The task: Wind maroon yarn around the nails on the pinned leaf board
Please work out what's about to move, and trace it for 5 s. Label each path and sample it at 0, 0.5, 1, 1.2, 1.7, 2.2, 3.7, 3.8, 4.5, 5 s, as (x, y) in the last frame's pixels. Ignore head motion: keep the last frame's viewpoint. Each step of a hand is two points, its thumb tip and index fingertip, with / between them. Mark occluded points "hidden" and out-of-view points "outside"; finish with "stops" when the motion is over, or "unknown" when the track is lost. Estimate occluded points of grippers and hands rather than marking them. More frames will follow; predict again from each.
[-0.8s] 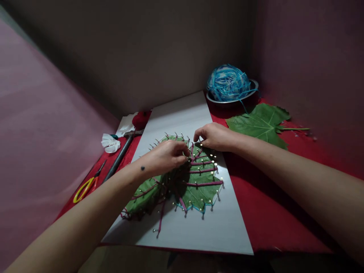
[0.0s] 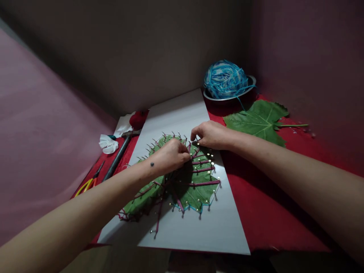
maroon yarn strand: (192, 146) (198, 141) (199, 142) (199, 142) (201, 145) (201, 144) (195, 144) (197, 144) (201, 144) (202, 144)
left hand: (188, 157)/(182, 164) (193, 149)/(195, 153) (191, 153)/(197, 156) (191, 153)/(197, 155) (192, 156)/(196, 152) (192, 152)/(196, 154) (195, 160)/(196, 154) (194, 160)/(197, 155) (198, 154)/(201, 157) (197, 150)/(200, 154)
right hand: (201, 141)/(191, 141) (200, 141)/(190, 140) (205, 136)/(195, 135) (203, 139)/(199, 139) (209, 140)/(203, 143) (210, 140)/(203, 143) (198, 142)/(196, 146) (200, 139)/(198, 142) (206, 141)/(202, 144) (209, 141)/(205, 144)

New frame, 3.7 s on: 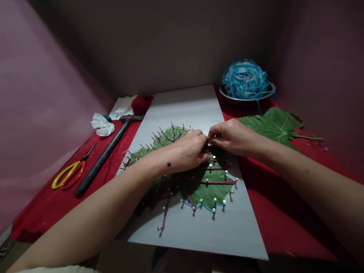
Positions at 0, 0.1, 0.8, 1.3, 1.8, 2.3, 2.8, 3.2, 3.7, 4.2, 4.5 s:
maroon yarn strand: (209, 140) (210, 140) (215, 141) (216, 141) (218, 139) (220, 135) (220, 133) (220, 132) (217, 132) (219, 134) (219, 136)
left hand: (208, 156)/(208, 151) (207, 157)/(208, 152) (213, 151)/(213, 154) (212, 147)/(212, 151) (214, 149)/(213, 151) (213, 141)/(208, 146) (211, 141)/(209, 146) (212, 139)/(210, 145) stops
right hand: (213, 139)/(208, 143) (215, 136)/(210, 139) (221, 139)/(216, 141) (223, 139)/(219, 141) (226, 135)/(224, 137) (229, 131)/(224, 136) (224, 128)/(221, 135) (227, 125)/(224, 129) (218, 127)/(215, 128) (229, 134)/(220, 136) (231, 137)/(227, 143)

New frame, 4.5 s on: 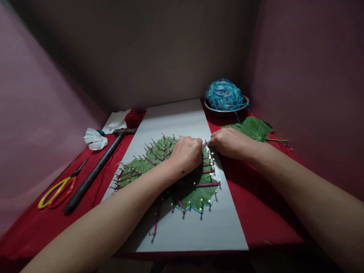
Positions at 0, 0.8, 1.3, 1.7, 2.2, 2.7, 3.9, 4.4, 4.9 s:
maroon yarn strand: (206, 143) (206, 144) (204, 146) (203, 146) (204, 146) (204, 146) (213, 148) (209, 146) (210, 142)
left hand: (198, 148)/(198, 150) (206, 150)/(205, 148) (191, 143)/(193, 142) (185, 159)/(192, 153) (197, 157)/(201, 151) (199, 162)/(198, 154) (213, 150)/(210, 155) (203, 153)/(202, 160) (210, 144)/(211, 148)
right hand: (216, 144)/(214, 149) (214, 145)/(208, 148) (217, 145)/(207, 147) (217, 145)/(207, 148) (217, 146)/(206, 145) (217, 145)/(206, 145) (218, 150)/(214, 156) (214, 143)/(215, 146) (207, 147)/(206, 150)

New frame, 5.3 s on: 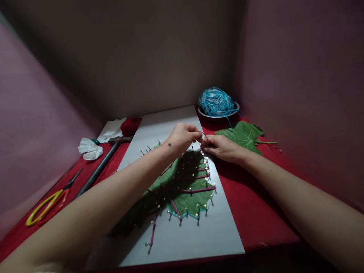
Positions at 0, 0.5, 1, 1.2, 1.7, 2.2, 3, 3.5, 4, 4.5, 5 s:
small maroon yarn ball: hidden hidden hidden hidden hidden hidden hidden (220, 148) (226, 155) (219, 158) hidden
maroon yarn strand: (204, 138) (192, 139) (192, 142) (194, 141) (193, 143) (193, 143) (198, 146) (206, 139) (207, 141) (208, 137) (200, 149)
left hand: (202, 137)/(204, 140) (184, 139)/(186, 140) (184, 142)/(183, 143) (186, 139)/(185, 140) (186, 143)/(187, 144) (186, 145)/(187, 146) (196, 150)/(195, 153) (194, 153)/(196, 155) (197, 154)/(197, 157) (196, 156)/(196, 161) (196, 156)/(196, 161)
right hand: (203, 150)/(203, 152) (202, 145)/(199, 147) (209, 144)/(202, 142) (208, 147)/(202, 147) (203, 146)/(199, 147) (201, 149)/(199, 147) (208, 145)/(197, 140) (222, 129)/(217, 127) (218, 128)/(216, 127) (221, 124)/(218, 120) (210, 145)/(201, 145)

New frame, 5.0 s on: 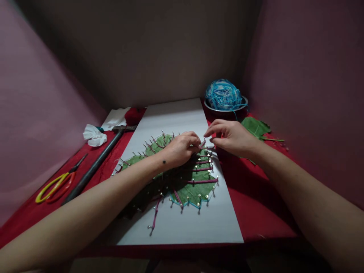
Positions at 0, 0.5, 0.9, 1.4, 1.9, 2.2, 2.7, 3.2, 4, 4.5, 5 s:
maroon yarn strand: (204, 141) (201, 144) (198, 141) (197, 143) (199, 144) (198, 144) (197, 145) (202, 143) (200, 147) stops
left hand: (200, 148)/(199, 153) (200, 147)/(198, 151) (194, 145)/(192, 149) (190, 142)/(191, 147) (193, 140)/(193, 145) (194, 139)/(193, 145) (193, 141)/(192, 148) (200, 136)/(199, 141) (202, 153)/(198, 160) (201, 156)/(197, 161) (198, 156)/(198, 163)
right hand: (214, 138)/(205, 138) (203, 144)/(200, 142) (203, 140)/(202, 143) (209, 146)/(198, 149) (210, 148)/(199, 151) (211, 148)/(199, 150) (211, 148)/(198, 149) (211, 148)/(199, 151) (212, 148)/(197, 146) (212, 147)/(198, 151) (212, 147)/(200, 153)

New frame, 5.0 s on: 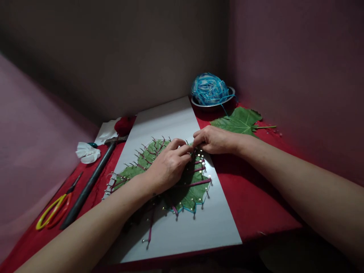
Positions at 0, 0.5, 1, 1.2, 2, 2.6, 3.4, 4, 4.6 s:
maroon yarn strand: (193, 148) (189, 149) (186, 147) (188, 151) (188, 152) (190, 153) (196, 161) (198, 160) (198, 155)
left hand: (189, 159)/(190, 165) (185, 156)/(186, 161) (179, 150)/(181, 156) (178, 146)/(180, 152) (185, 144)/(186, 150) (185, 147)/(188, 153) (182, 152)/(186, 155) (185, 153)/(186, 154) (188, 148)/(189, 149)
right hand: (203, 146)/(192, 154) (192, 145)/(189, 148) (191, 145)/(185, 145) (195, 147)/(188, 149) (196, 152)/(194, 154) (203, 154)/(196, 160) (212, 165)/(205, 166) (211, 168)/(205, 168) (212, 169)/(204, 167)

